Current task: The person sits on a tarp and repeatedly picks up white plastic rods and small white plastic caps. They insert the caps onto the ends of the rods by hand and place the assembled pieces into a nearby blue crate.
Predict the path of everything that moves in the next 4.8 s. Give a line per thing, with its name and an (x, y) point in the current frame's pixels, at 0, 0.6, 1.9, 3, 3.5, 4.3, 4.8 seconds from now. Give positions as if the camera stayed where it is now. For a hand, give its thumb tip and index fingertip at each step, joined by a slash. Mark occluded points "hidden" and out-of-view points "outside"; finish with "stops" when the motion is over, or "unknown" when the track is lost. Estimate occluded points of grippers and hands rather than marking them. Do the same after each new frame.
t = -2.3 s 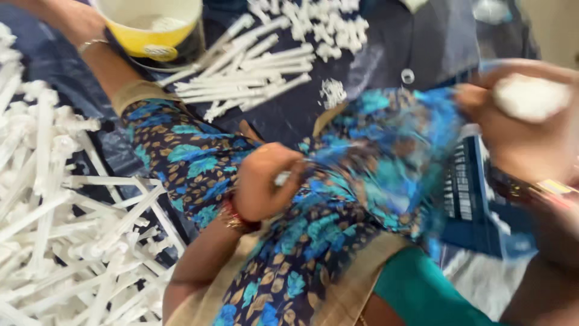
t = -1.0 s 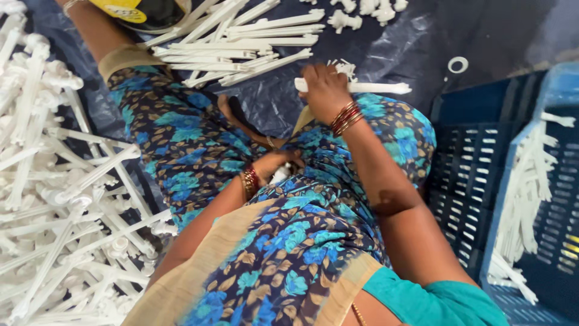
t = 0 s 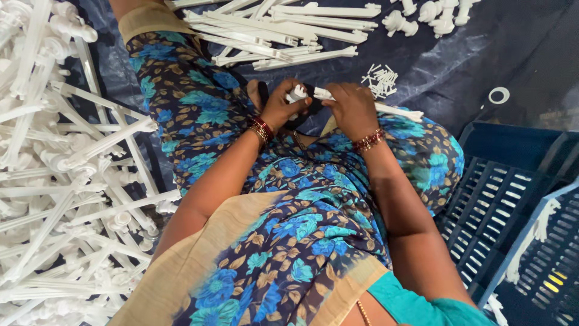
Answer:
white plastic cap fitting: (297, 93) (297, 99) (303, 103) stops
left hand: (309, 101)/(303, 89) (308, 109)/(302, 90) (315, 108)/(312, 95) (315, 107)/(314, 96) (317, 108)/(315, 96) (316, 109)/(314, 101) (315, 103)/(314, 101)
right hand: (322, 100)/(327, 86) (327, 103)/(326, 92) (321, 104)/(320, 95) stops

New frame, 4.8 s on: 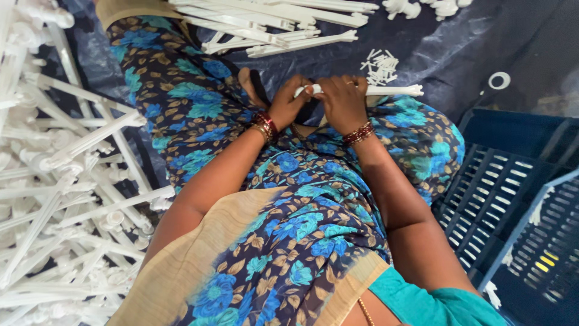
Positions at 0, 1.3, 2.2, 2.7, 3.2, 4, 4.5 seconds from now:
long white plastic rod: (366, 91) (359, 42) (366, 59) (365, 60) (365, 65) (356, 68) (356, 112)
white plastic cap fitting: (301, 91) (295, 81) (301, 87) (299, 97) (303, 94) hidden hidden
left hand: (311, 91)/(309, 88) (295, 67)/(297, 68) (298, 77)/(302, 77) (298, 85)/(300, 86) (301, 85)/(303, 86) (302, 92)/(303, 88) (303, 95)/(303, 96)
right hand: (317, 93)/(318, 84) (389, 54)/(394, 51) (307, 94)/(309, 88) (305, 96)/(309, 97) (308, 97)/(308, 98) (310, 94)/(309, 97) (295, 112)/(308, 93)

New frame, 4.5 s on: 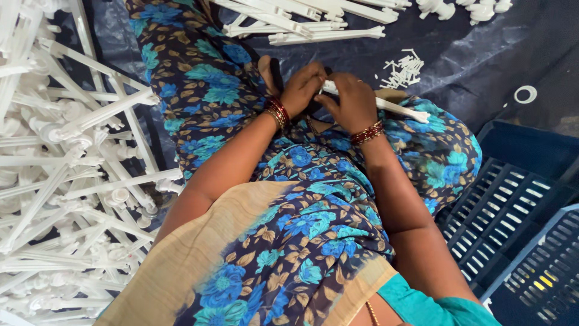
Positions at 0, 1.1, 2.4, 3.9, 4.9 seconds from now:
long white plastic rod: (376, 102) (337, 42) hidden hidden hidden
long white plastic rod: (357, 9) (357, 9) (396, 3) (426, 73) (376, 89)
white plastic cap fitting: hidden hidden (336, 58) (313, 76) (317, 75)
left hand: (321, 79)/(321, 80) (283, 42)/(295, 42) (308, 45)/(324, 50) (325, 74)/(323, 63) (334, 82)/(333, 69)
right hand: (313, 96)/(328, 78) (370, 82)/(384, 57) (389, 40)/(388, 35) (391, 65)/(400, 39) (339, 83)/(339, 67)

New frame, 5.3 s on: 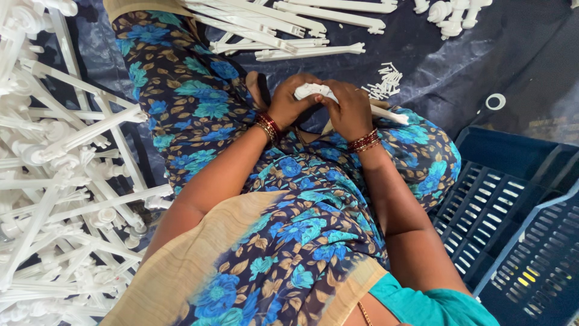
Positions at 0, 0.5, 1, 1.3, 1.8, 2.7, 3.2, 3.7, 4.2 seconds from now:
long white plastic rod: (362, 104) (360, 105) (359, 106) (362, 106) (367, 104) (335, 47) (345, 56) (342, 60) (358, 69)
white plastic cap fitting: (304, 91) (306, 92) (306, 91) (307, 93) (309, 94) (290, 83) (295, 87) (295, 91) (300, 93)
left hand: (321, 97)/(320, 83) (322, 97)/(321, 82) (321, 96)/(316, 86) (322, 96)/(316, 87) (321, 96)/(315, 86) (285, 69)/(287, 70) (292, 74)/(294, 76) (291, 76)/(293, 77) (298, 81)/(300, 82)
right hand: (324, 97)/(325, 83) (323, 97)/(324, 83) (323, 96)/(325, 83) (324, 98)/(326, 82) (326, 99)/(325, 85) (347, 132)/(362, 131) (348, 134)/(365, 127) (368, 93)/(361, 94) (382, 108)/(383, 108)

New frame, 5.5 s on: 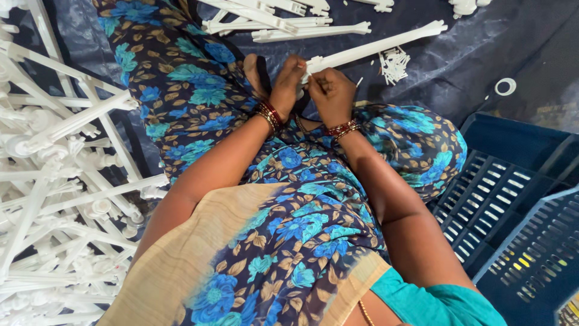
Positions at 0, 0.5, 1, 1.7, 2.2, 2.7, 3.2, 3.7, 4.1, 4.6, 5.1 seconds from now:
long white plastic rod: (376, 47) (364, 53) (372, 70) (365, 98) (366, 20) hidden hidden hidden hidden hidden hidden
white plastic cap fitting: (305, 77) hidden hidden hidden outside hidden hidden hidden hidden hidden hidden
long white plastic rod: (364, 1) (364, 1) (364, 1) (364, 1) (364, 1) (364, 1) (364, 1) (347, 2) (339, 91) (347, 91) (357, 96)
white plastic cap fitting: hidden hidden hidden hidden hidden hidden (293, 76) (296, 64) (300, 68) (303, 75) (307, 73)
left hand: (301, 69)/(305, 68) (302, 69)/(310, 65) (307, 64)/(309, 65) (312, 70)/(310, 68) (263, 38)/(266, 33) (284, 44)/(285, 44) (284, 48)/(294, 45) (308, 54)/(305, 48) (317, 78)/(316, 64) (316, 83)/(318, 61) (318, 77)/(317, 62)
right hand: (310, 78)/(313, 79) (317, 77)/(318, 81) (313, 86)/(325, 75) (313, 83)/(322, 77) (388, 49)/(397, 40) outside (361, 18)/outside (440, 7)/outside (372, 81)/(369, 63) (320, 78)/(319, 64) (322, 75)/(322, 64)

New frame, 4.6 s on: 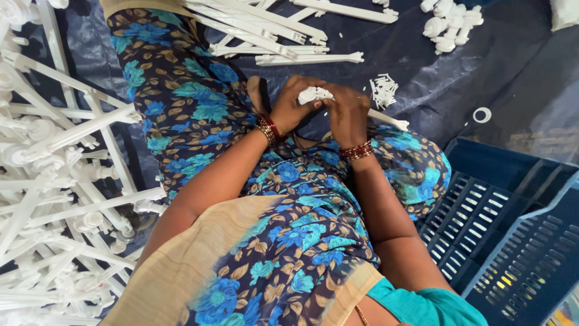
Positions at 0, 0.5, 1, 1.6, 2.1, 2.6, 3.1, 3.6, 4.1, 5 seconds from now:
long white plastic rod: (364, 109) (368, 112) (366, 113) (363, 113) (362, 115) (366, 115) (381, 106) (371, 66) (366, 56) (377, 62)
left hand: (320, 103)/(323, 84) (322, 98)/(321, 85) (321, 97)/(319, 87) (320, 97)/(320, 86) (320, 96)/(318, 88) (320, 100)/(317, 92) (319, 95)/(318, 92) (300, 77)/(305, 77) (296, 77)/(303, 76) (307, 84)/(311, 88)
right hand: (325, 98)/(325, 86) (327, 96)/(327, 87) (327, 95)/(327, 86) (325, 95)/(326, 86) (325, 96)/(326, 86) (327, 101)/(325, 89) (327, 98)/(331, 81) (385, 84)/(384, 86) (363, 99)/(361, 95) (339, 84)/(344, 81)

